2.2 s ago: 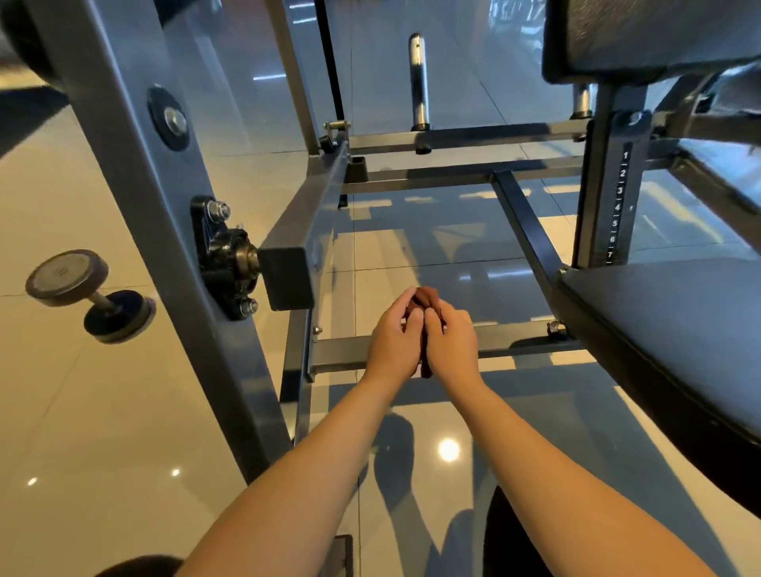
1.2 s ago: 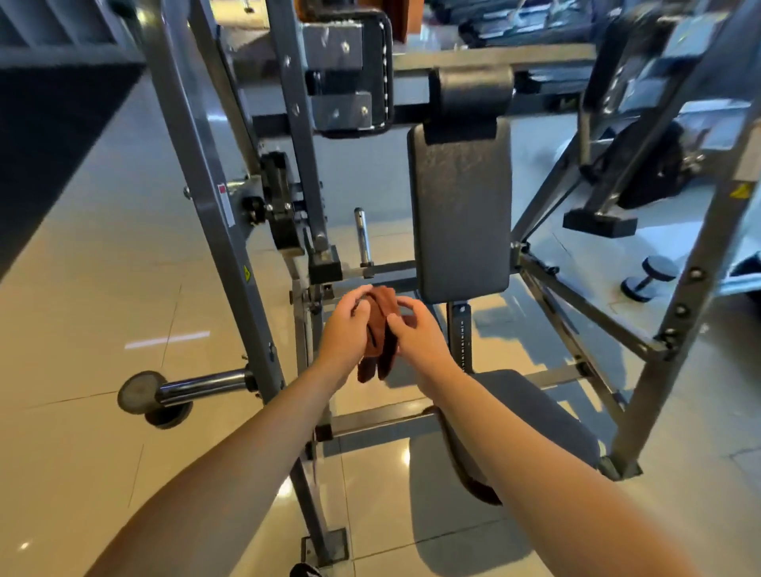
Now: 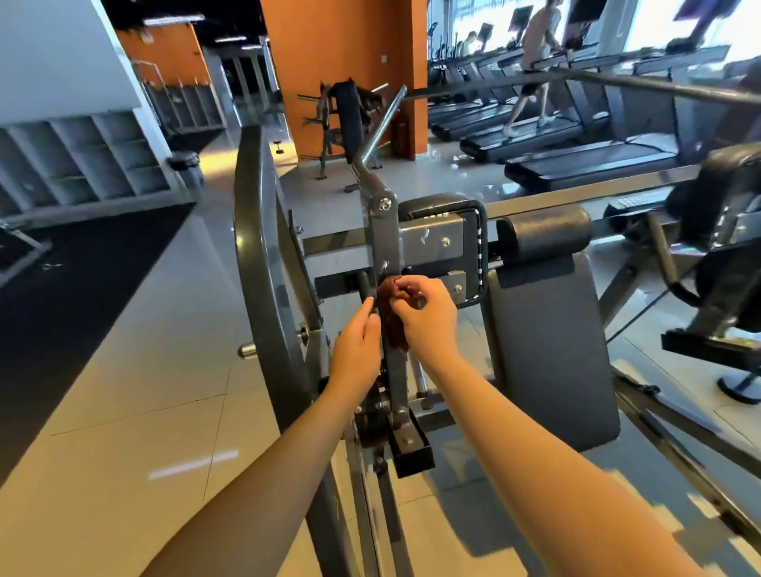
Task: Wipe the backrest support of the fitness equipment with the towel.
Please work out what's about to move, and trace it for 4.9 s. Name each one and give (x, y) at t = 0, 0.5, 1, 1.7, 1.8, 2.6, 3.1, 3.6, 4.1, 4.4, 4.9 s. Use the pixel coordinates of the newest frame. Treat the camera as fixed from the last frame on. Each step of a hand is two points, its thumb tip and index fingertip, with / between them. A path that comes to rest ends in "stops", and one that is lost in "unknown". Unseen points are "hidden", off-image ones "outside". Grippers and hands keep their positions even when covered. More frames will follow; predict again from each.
reddish-brown towel: (391, 309) (383, 312) (387, 316) (387, 315) (383, 316) (386, 321) (435, 308) (436, 317) (421, 319) (425, 319) (414, 325)
left hand: (374, 314)/(368, 293) (368, 318)/(374, 302) (368, 318)/(371, 303) (369, 320)/(372, 304) (366, 321)/(370, 306) (370, 324)/(370, 304) (403, 327)/(399, 297) (410, 325)/(404, 300) stops
right hand: (399, 298)/(395, 282) (395, 301)/(394, 286) (394, 308)/(394, 297) (394, 301)/(395, 293) (390, 300)/(393, 293) (392, 300)/(397, 298) (447, 298)/(444, 291) (447, 304)/(443, 295) (433, 306)/(431, 297) (436, 302)/(433, 294) (424, 315)/(419, 304)

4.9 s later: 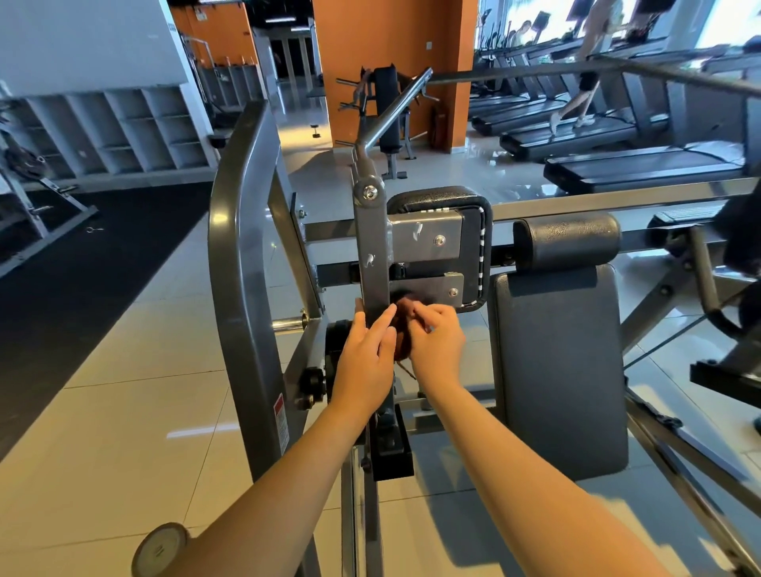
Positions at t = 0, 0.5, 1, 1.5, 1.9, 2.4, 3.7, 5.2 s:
reddish-brown towel: (403, 326) (408, 324) (409, 326) (410, 329) (408, 327) (406, 370) (383, 256) (376, 287)
left hand: (389, 326)/(390, 302) (382, 338)/(379, 316) (382, 338)/(378, 314) (383, 338)/(377, 308) (381, 340)/(372, 307) (392, 370)/(390, 332) (371, 252)/(358, 229) (364, 272)/(370, 247)
right hand: (415, 317)/(411, 304) (420, 308)/(416, 299) (421, 305)/(417, 295) (423, 311)/(420, 305) (424, 312)/(422, 303) (423, 349)/(416, 341) (402, 276)/(386, 265) (393, 272)/(376, 277)

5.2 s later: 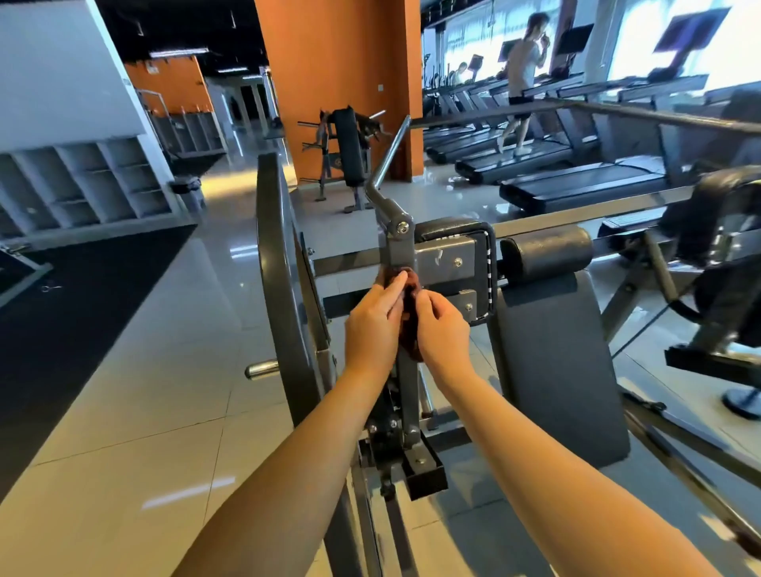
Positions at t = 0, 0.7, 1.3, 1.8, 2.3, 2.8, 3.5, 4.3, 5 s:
reddish-brown towel: (409, 309) (412, 354) (425, 342) (449, 299) (430, 294) (426, 294) (425, 290) (437, 300) (422, 290)
left hand: (399, 297)/(400, 274) (404, 325)/(397, 313) (407, 320)/(407, 301) (425, 296)/(422, 269) (417, 299)/(412, 271) stops
right hand: (422, 294)/(406, 301) (422, 306)/(413, 297) (429, 320)/(436, 301) (459, 268)/(461, 253) (433, 276)/(433, 262) (433, 278)/(429, 260) (437, 268)/(433, 247) (448, 275)/(445, 255) (427, 274)/(425, 252)

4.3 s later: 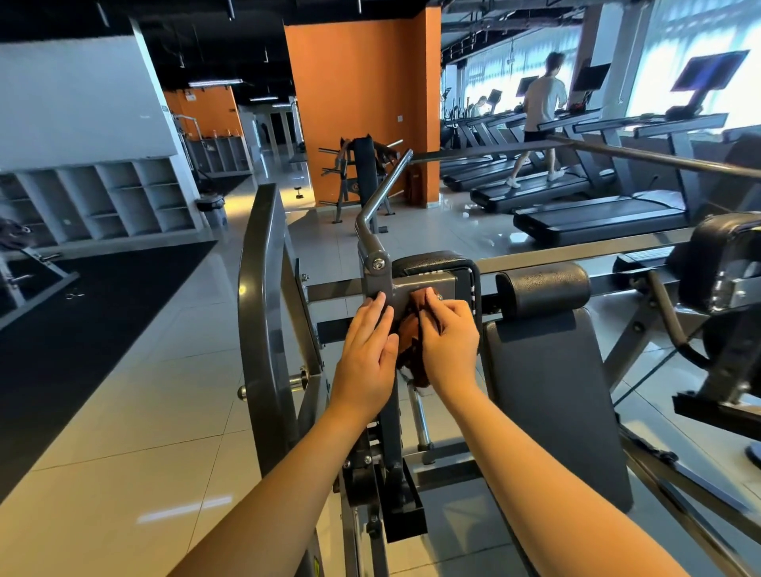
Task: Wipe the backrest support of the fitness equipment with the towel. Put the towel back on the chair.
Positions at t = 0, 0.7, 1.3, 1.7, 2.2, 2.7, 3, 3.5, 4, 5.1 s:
reddish-brown towel: (414, 335) (399, 325) (397, 327) (427, 335) (442, 375) outside outside hidden hidden hidden
left hand: (391, 332)/(388, 301) (390, 333)/(387, 301) (387, 343)/(384, 313) (399, 356)/(396, 326) (425, 361)/(425, 342) (518, 553)/(508, 547) outside unknown
right hand: (426, 311)/(424, 291) (404, 309)/(403, 288) (403, 313)/(399, 291) (449, 311)/(445, 291) (455, 359)/(443, 340) (576, 573)/(558, 544) outside unknown

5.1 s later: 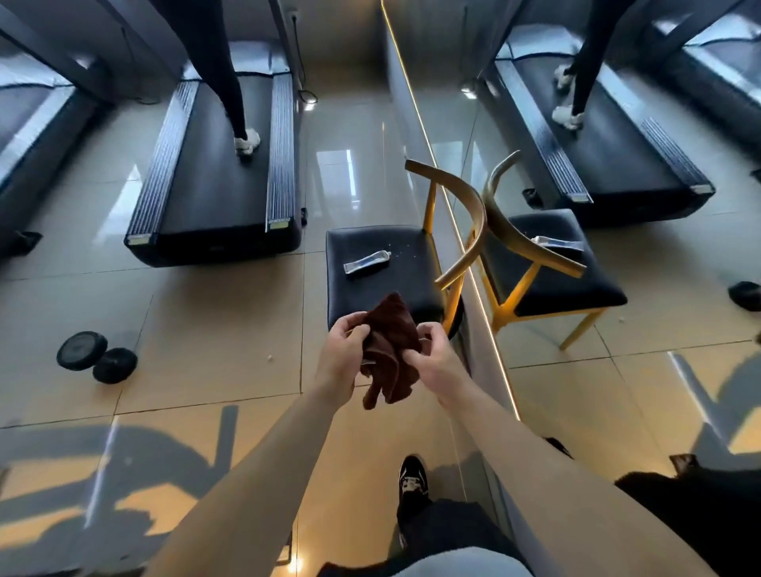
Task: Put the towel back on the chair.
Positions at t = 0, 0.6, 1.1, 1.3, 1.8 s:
reddish-brown towel: (389, 349) (370, 258) (360, 232) (366, 235) (373, 260)
left hand: (367, 325)/(369, 317) (347, 249)/(357, 239) (351, 232)/(349, 232) (357, 229)/(354, 232) (368, 256)/(371, 253)
right hand: (398, 345)/(407, 329) (393, 242)/(384, 238) (382, 213)/(382, 214) (378, 219)/(379, 222) (381, 255)/(379, 253)

